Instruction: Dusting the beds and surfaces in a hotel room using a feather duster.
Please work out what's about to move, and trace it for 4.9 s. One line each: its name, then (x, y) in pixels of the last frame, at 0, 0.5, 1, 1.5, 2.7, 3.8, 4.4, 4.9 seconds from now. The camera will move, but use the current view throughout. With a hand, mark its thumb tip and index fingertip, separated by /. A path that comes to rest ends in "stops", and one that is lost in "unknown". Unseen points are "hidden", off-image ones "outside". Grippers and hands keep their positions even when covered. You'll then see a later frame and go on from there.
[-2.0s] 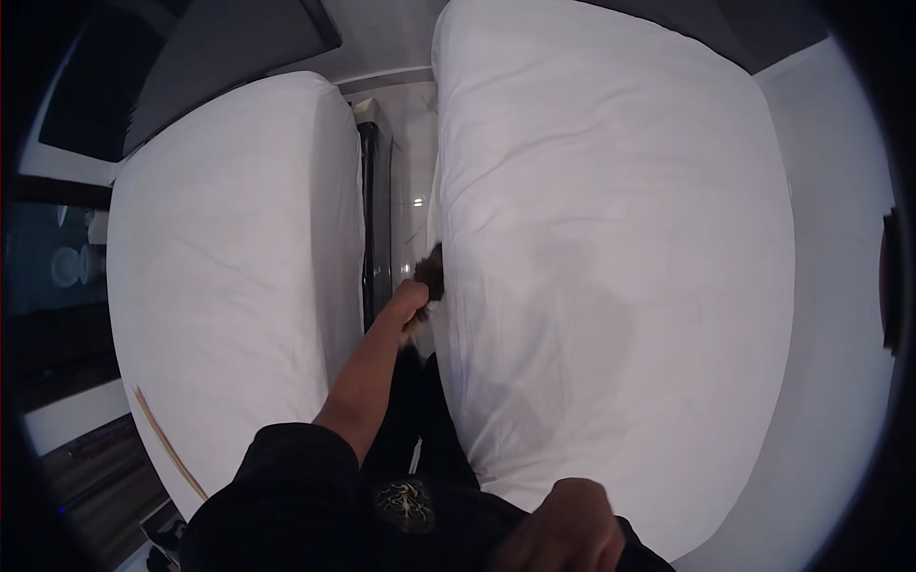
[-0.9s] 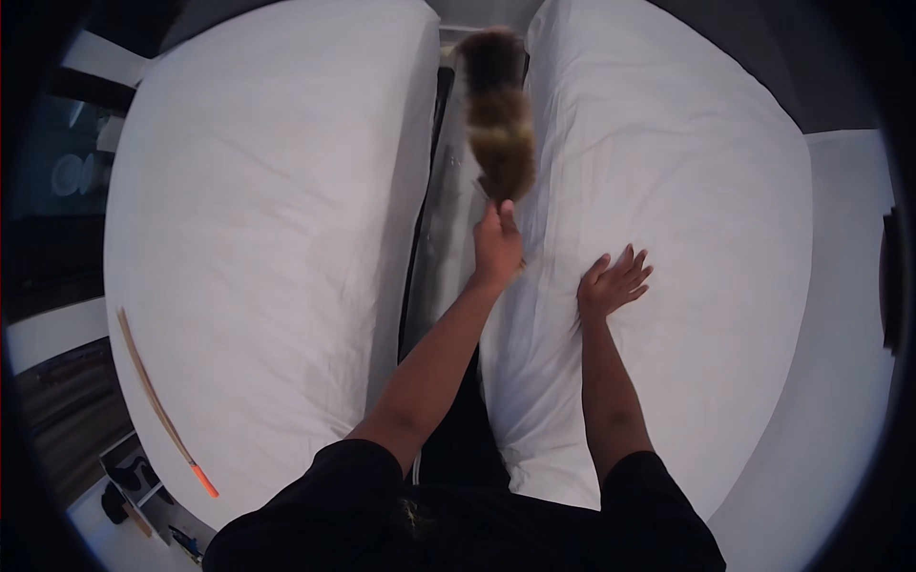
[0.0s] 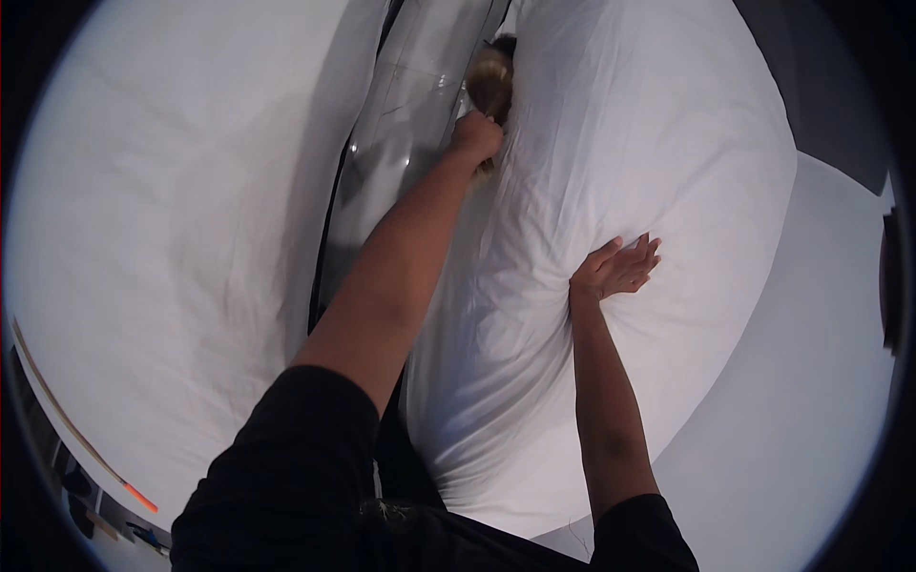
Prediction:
brown feather duster: (490, 83) (476, 149) (507, 226) (471, 301) (579, 39) (419, 322) (429, 351) (475, 325)
left hand: (499, 113)/(496, 118) (476, 207)/(473, 211) (481, 314)/(482, 299) (451, 379)/(455, 368) (535, 117)/(532, 116) (418, 369)/(418, 364) (428, 385)/(424, 379) (465, 378)/(461, 370)
right hand: (620, 238)/(645, 236) (621, 238)/(647, 236) (626, 227)/(656, 228) (627, 237)/(653, 225) (613, 251)/(644, 244) (585, 331)/(636, 322) (420, 507)/(423, 492) (431, 526)/(434, 512)

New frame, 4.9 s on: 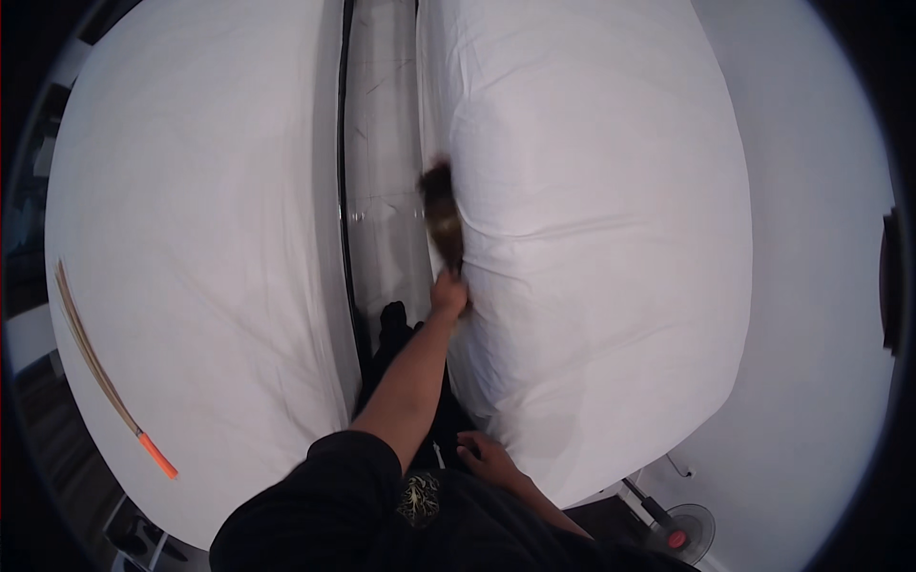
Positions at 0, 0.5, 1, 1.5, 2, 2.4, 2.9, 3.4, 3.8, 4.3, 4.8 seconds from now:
brown feather duster: (444, 222) (456, 196) (431, 151) (413, 61) (434, 191) (472, 183) (415, 171) (420, 264) (440, 283) (465, 221) (443, 217)
left hand: (454, 274)/(452, 275) (456, 264)/(458, 265) (443, 199)/(446, 203) (429, 103)/(431, 109) (452, 222)/(453, 228) (473, 258)/(466, 241) (431, 226)/(439, 235) (439, 283)/(446, 290) (445, 282)/(451, 289) (475, 285)/(475, 291) (473, 287)/(474, 286)
right hand: (460, 450)/(463, 435) (577, 187)/(584, 173) (512, 138)/(543, 124) (514, 141)/(544, 127) (513, 138)/(542, 121) (513, 128)/(542, 113) (472, 420)/(470, 410) (473, 462)/(473, 440) (483, 428)/(476, 410) (575, 308)/(568, 312) (587, 265)/(584, 278)

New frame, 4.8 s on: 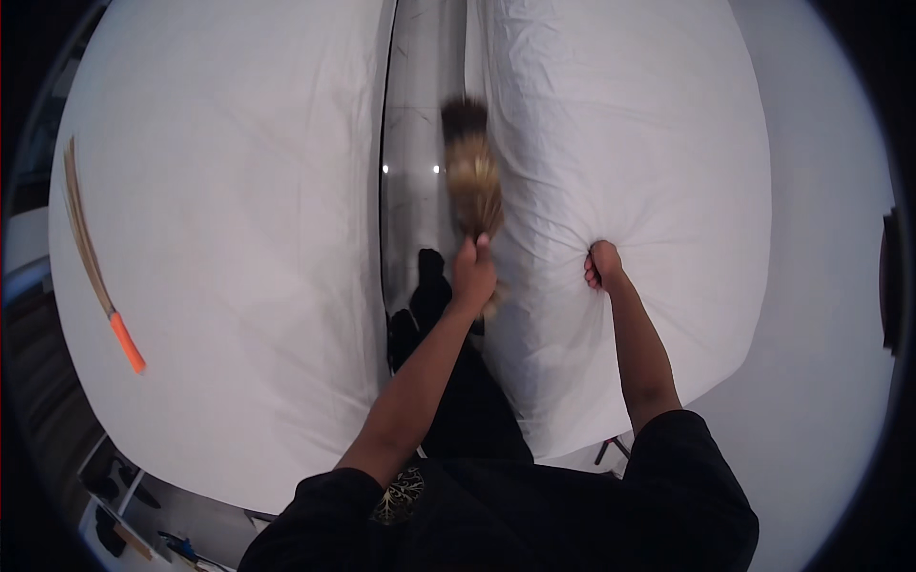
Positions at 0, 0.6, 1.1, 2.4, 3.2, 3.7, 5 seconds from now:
brown feather duster: (471, 172) (524, 99) (489, 177) (503, 187) (544, 168) (508, 235) (572, 235)
left hand: (484, 243)/(484, 244) (539, 184)/(538, 178) (499, 200)/(497, 201) (510, 270)/(510, 265) (539, 262)/(539, 258) (513, 315)/(515, 312) (360, 441)/(299, 425)
right hand: (593, 253)/(588, 264) (598, 247)/(594, 259) (597, 245)/(592, 259) (601, 241)/(601, 247) (541, 449)/(548, 444) (572, 455)/(573, 455) (572, 302)/(573, 292)

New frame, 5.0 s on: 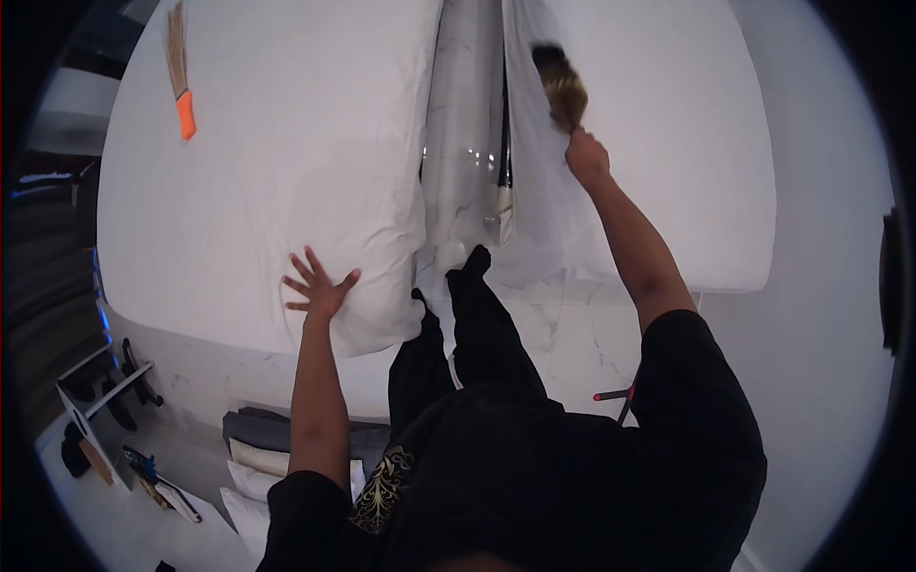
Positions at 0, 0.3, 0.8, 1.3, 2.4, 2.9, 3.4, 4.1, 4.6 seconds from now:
brown feather duster: (564, 90) (519, 198) (522, 258) (581, 284) (507, 261) (631, 274) (605, 295) (621, 320) (592, 311)
left hand: (361, 274)/(304, 251) (363, 271)/(308, 248) (364, 268)/(308, 244) (359, 265)/(305, 242) (342, 315)/(322, 292) (370, 317)/(355, 299) (386, 266)/(380, 254) (552, 215)/(576, 215) (525, 247)/(557, 241)
right hand: (571, 148)/(572, 145) (544, 193)/(546, 193) (566, 287)/(566, 282) (581, 299)/(584, 297) (544, 301)/(544, 298) (583, 274)/(574, 266) (564, 276)/(558, 269) (580, 292)/(573, 280) (565, 296)/(557, 285)

